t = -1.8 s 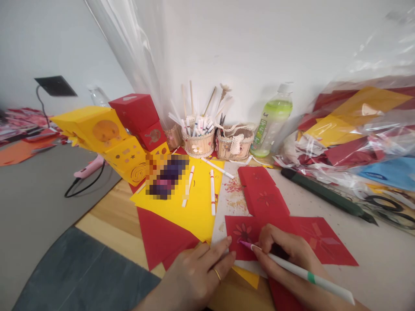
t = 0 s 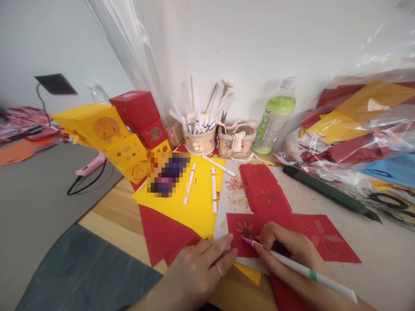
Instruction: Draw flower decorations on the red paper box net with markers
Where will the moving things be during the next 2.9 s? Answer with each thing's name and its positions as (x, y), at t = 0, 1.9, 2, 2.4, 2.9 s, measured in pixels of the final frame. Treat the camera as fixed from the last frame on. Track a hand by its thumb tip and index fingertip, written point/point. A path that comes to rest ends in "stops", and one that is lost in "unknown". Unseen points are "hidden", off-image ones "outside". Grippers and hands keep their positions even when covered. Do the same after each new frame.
white marker with pink tip and green band: (296, 266) hidden hidden (327, 232) (326, 228)
left hand: (226, 261)/(235, 250) (189, 253)/(189, 229) (188, 255)/(188, 232) (193, 295)/(219, 290) outside/(278, 296)

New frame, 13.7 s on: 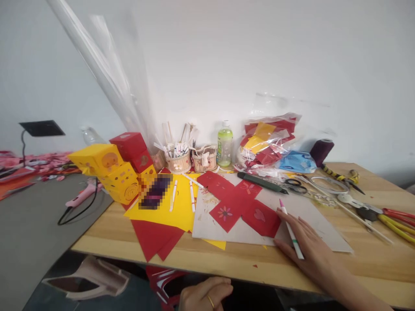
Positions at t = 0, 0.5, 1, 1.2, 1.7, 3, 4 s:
white marker with pink tip and green band: (290, 231) (286, 243) (293, 259) (282, 244) (257, 239) (249, 189) (250, 191)
red cross-shaped paper box net: (238, 201) (234, 204) (223, 213) (223, 213) (226, 215) (237, 228) (237, 227)
right hand: (278, 238)/(278, 212) (273, 250)/(271, 224) (279, 257)/(264, 237) (269, 241)/(255, 227) (252, 245)/(238, 224) (234, 192)/(243, 195) (235, 195)/(243, 197)

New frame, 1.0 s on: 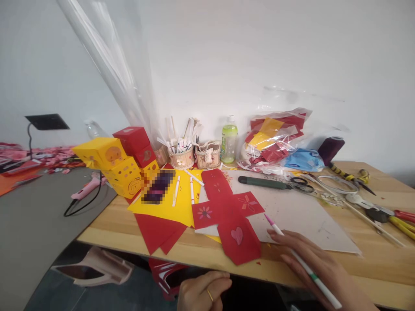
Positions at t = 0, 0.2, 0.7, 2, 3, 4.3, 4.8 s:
white marker with pink tip and green band: (299, 258) (287, 243) (261, 237) (253, 187) (255, 189) stops
red cross-shaped paper box net: (226, 210) (226, 210) (229, 212) (241, 225) stops
left hand: (217, 290)/(232, 285) (211, 278)/(229, 273) (209, 270)/(227, 263) (211, 207)/(223, 205) (205, 207)/(222, 205) stops
right hand: (284, 256)/(269, 235) (274, 240)/(259, 225) (255, 243)/(241, 221) (238, 190)/(247, 192) stops

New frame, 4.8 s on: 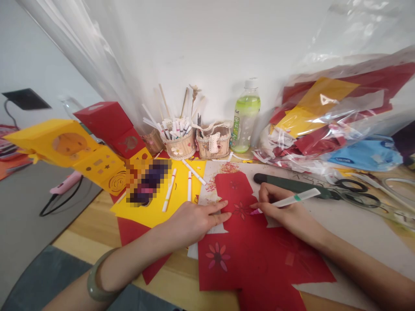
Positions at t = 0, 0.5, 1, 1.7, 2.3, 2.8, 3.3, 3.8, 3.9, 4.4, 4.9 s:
white marker with pink tip and green band: (285, 202) (285, 203) (284, 203) (285, 203) (288, 190) (289, 191) (345, 203) (334, 231) (333, 233) stops
red cross-shaped paper box net: (254, 256) (254, 256) (254, 256) (254, 256) (254, 256) (254, 256) (253, 248) (251, 243) stops
left hand: (206, 216)/(228, 214) (205, 216)/(228, 215) (205, 216)/(228, 215) (206, 216)/(228, 215) (205, 216)/(227, 212) (206, 216)/(226, 216) (208, 206)/(224, 204) (261, 240)/(259, 235) (262, 240)/(257, 236) (267, 239)/(261, 235) (266, 238)/(256, 234)
right hand: (256, 203)/(270, 207) (255, 204)/(270, 208) (256, 206)/(271, 209) (256, 204)/(270, 208) (259, 186)/(273, 195) (262, 184)/(270, 190) (299, 192)/(312, 208) (289, 221)/(308, 232) (288, 223)/(306, 234) (285, 224)/(306, 237) (287, 222)/(307, 237)

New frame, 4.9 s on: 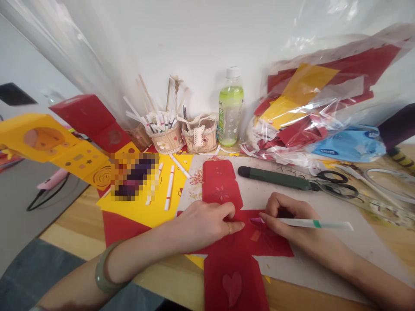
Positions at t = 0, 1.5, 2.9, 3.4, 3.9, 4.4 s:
white marker with pink tip and green band: (301, 223) (304, 224) (311, 227) (311, 225) (304, 225) (303, 224)
right hand: (261, 212)/(279, 226) (265, 214)/(281, 223) (268, 218)/(287, 225) (269, 216)/(288, 225) (261, 214)/(276, 225) (260, 214)/(276, 226)

